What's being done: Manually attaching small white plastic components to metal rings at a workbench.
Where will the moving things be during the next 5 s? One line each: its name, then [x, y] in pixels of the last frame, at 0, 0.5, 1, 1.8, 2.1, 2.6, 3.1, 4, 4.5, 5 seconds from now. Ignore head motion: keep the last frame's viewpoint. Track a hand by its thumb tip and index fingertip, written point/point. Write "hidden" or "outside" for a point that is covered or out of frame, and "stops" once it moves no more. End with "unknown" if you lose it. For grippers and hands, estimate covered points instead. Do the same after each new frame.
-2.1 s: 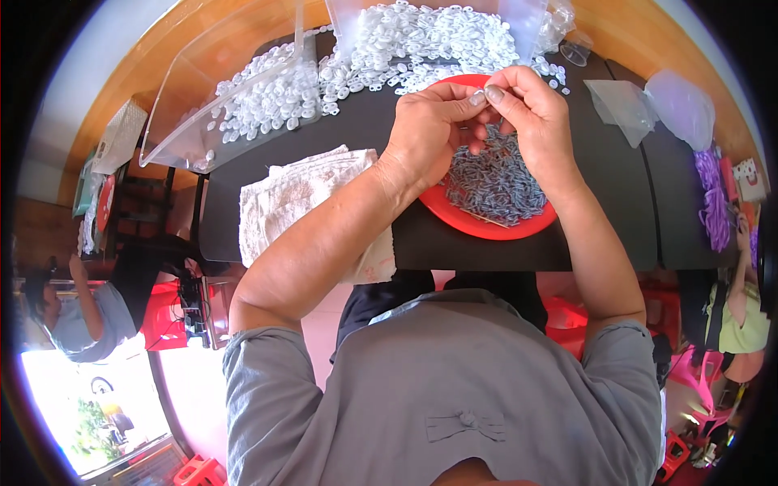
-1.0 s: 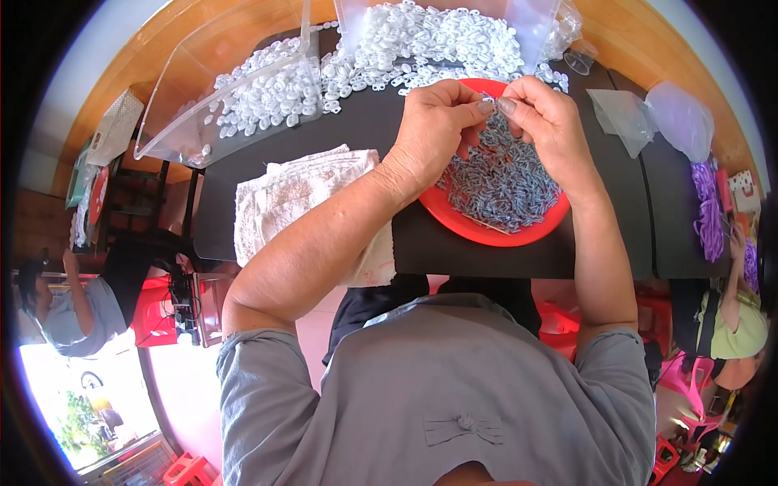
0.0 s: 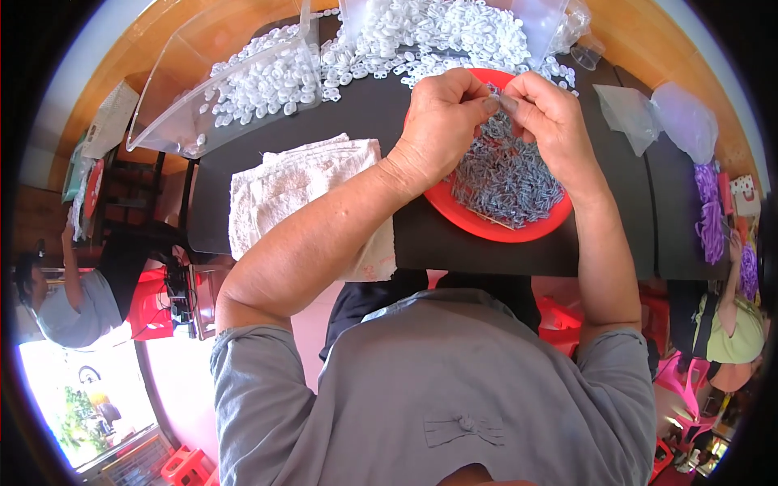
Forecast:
small white plastic shell: [496, 96] [491, 89] [494, 97] [481, 97] [489, 100] [450, 65] [450, 60] [495, 89] [486, 89] [492, 89]
small white plastic cover: hidden hidden hidden hidden hidden hidden [439, 112] hidden hidden [516, 85]
left hand: [496, 105]/[489, 109] [489, 90]/[485, 101] [490, 100]/[488, 108] [480, 97]/[477, 104] [483, 105]/[477, 111] [446, 60]/[449, 64] [441, 62]/[452, 65] [485, 89]/[484, 99] stops
right hand: [506, 98]/[510, 109] [515, 83]/[512, 92] [504, 97]/[503, 102] [478, 44]/[477, 41] [467, 38]/[464, 32] [479, 108]/[476, 101] [442, 117]/[433, 108] [520, 89]/[509, 83] [499, 90]/[501, 90] [524, 93]/[515, 75]

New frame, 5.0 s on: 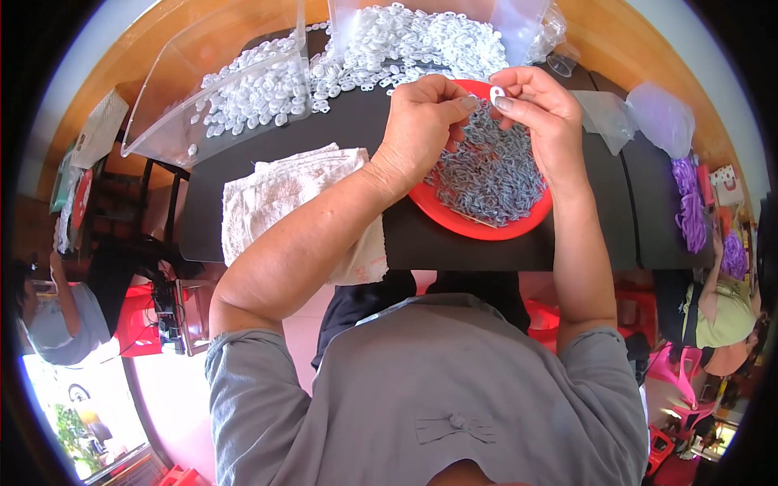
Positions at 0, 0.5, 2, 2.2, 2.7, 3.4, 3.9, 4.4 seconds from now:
small white plastic shell: [474, 98] [477, 103] [478, 110] [477, 111] [466, 91] [462, 85] [471, 99] [472, 103]
small white plastic cover: [496, 94] [485, 103] [489, 111] [489, 112] [509, 113] [443, 130] [493, 96] [483, 101]
left hand: [473, 99]/[470, 110] [477, 104]/[472, 112] [478, 116]/[470, 118] [477, 117]/[470, 118] [468, 99]/[461, 105] [450, 83]/[457, 87] [465, 98]/[466, 104] [470, 105]/[469, 113]
right hand: [503, 101]/[495, 84] [492, 111]/[480, 90] [493, 107]/[491, 118] [492, 110]/[493, 121] [508, 103]/[509, 109] [452, 132]/[441, 123] [500, 93]/[496, 88] [484, 102]/[483, 102]

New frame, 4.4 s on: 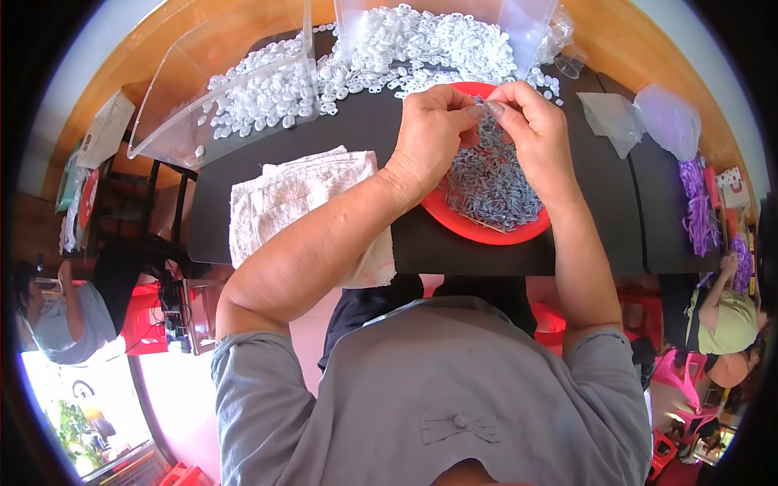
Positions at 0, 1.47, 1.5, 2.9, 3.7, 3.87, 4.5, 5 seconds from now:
small white plastic shell: [480, 106] [479, 101] [479, 101] [478, 99] [480, 102] [483, 103] [488, 105] [567, 136]
small white plastic cover: [491, 104] [493, 95] [493, 95] [486, 97] [490, 100] [492, 102] [492, 104] [567, 136]
right hand: [493, 105]/[491, 105] [502, 100]/[496, 83] [502, 100]/[496, 83] [498, 103]/[489, 89] [496, 100]/[489, 104] [498, 99]/[491, 107] [497, 101]/[490, 109] [570, 130]/[576, 132]

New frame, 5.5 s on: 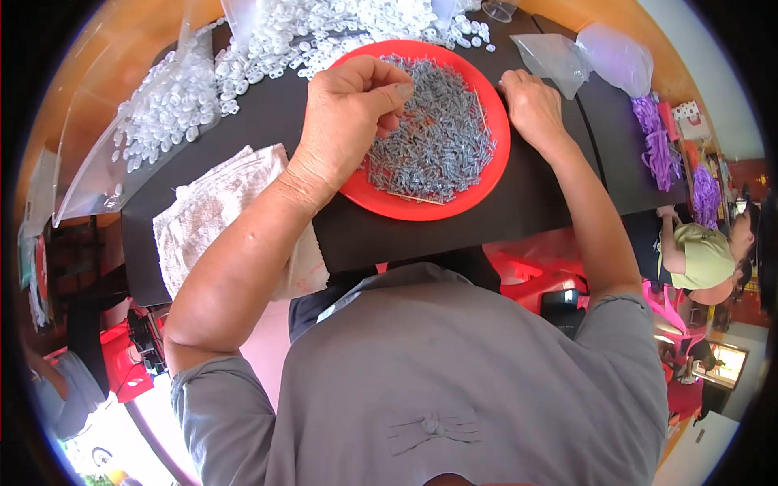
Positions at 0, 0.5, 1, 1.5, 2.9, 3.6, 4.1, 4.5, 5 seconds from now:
red bowl of small metal parts: [417, 130] [417, 130] [417, 130] [417, 130] [417, 130] [429, 108] [425, 118] stops
small white plastic shell: hidden hidden hidden hidden [313, 168] [328, 161] [345, 109] [369, 51] [391, 58]
left hand: [407, 91]/[409, 90] [413, 91]/[414, 91] [416, 88]/[418, 88] [445, 122]/[440, 102] unknown
right hand: [503, 87]/[510, 87] [504, 79]/[517, 83] [508, 79]/[516, 82] [469, 79]/[481, 98] [404, 58]/[407, 75] [436, 191]/[431, 172] [411, 152]/[414, 141] [389, 63]/[377, 48] [404, 62]/[400, 61]

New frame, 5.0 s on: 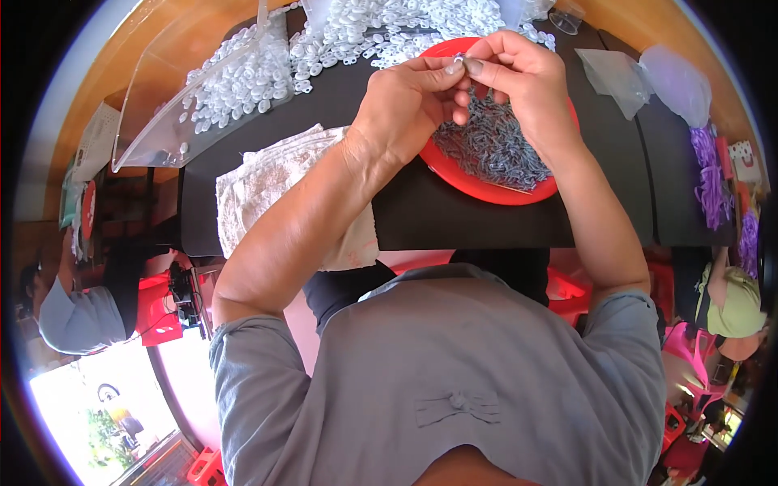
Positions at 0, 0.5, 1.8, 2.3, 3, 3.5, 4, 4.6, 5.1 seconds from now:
small white plastic shell: [459, 60] [465, 87] [454, 71] [453, 71] [453, 74] [450, 83] [471, 96] [465, 89] [396, 35]
small white plastic cover: hidden hidden hidden hidden hidden hidden hidden [386, 19] [417, 69]
left hand: [452, 63]/[463, 71] [459, 79]/[459, 91] [454, 75]/[453, 81] [454, 77]/[450, 81] [454, 82]/[449, 85] [452, 86]/[449, 90] [465, 102]/[458, 103] [466, 99]/[461, 97] [394, 36]/[401, 40]
right hand: [472, 64]/[468, 63] [482, 97]/[480, 84] [477, 74]/[474, 71] [473, 72]/[475, 71] [469, 75]/[473, 76] [464, 87]/[459, 89] [408, 23]/[412, 18] [391, 18]/[384, 12] [428, 63]/[418, 51]

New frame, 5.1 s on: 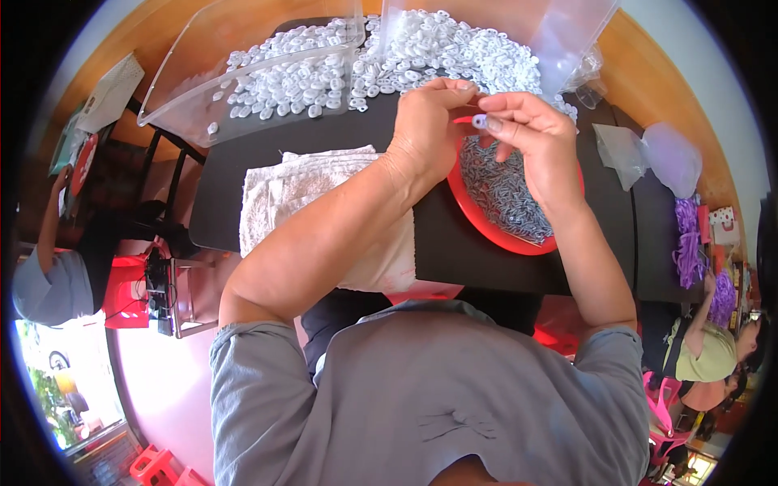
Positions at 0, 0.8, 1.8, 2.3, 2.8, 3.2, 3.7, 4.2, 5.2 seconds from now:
small white plastic shell: [473, 86] [498, 107] [513, 122] [520, 132] [521, 143] [517, 145] [563, 120] [559, 135] [549, 170]
small white plastic cover: [480, 122] [523, 116] [521, 121] [525, 131] [525, 140] [519, 143] [563, 120] [560, 135] [550, 170]
left hand: [465, 85]/[469, 90] [491, 106]/[493, 111] [514, 126]/[507, 126] [518, 135]/[510, 131] [523, 153]/[523, 127] [522, 160]/[523, 138] [525, 144]/[511, 123] [519, 154]/[512, 144] [534, 194]/[542, 165]
right hand: [492, 120]/[484, 105] [524, 119]/[518, 117] [530, 123]/[521, 120] [532, 132]/[525, 131] [538, 133]/[526, 137] [527, 139]/[519, 150] [571, 121]/[565, 125] [577, 155]/[584, 159] [558, 164]/[558, 180]

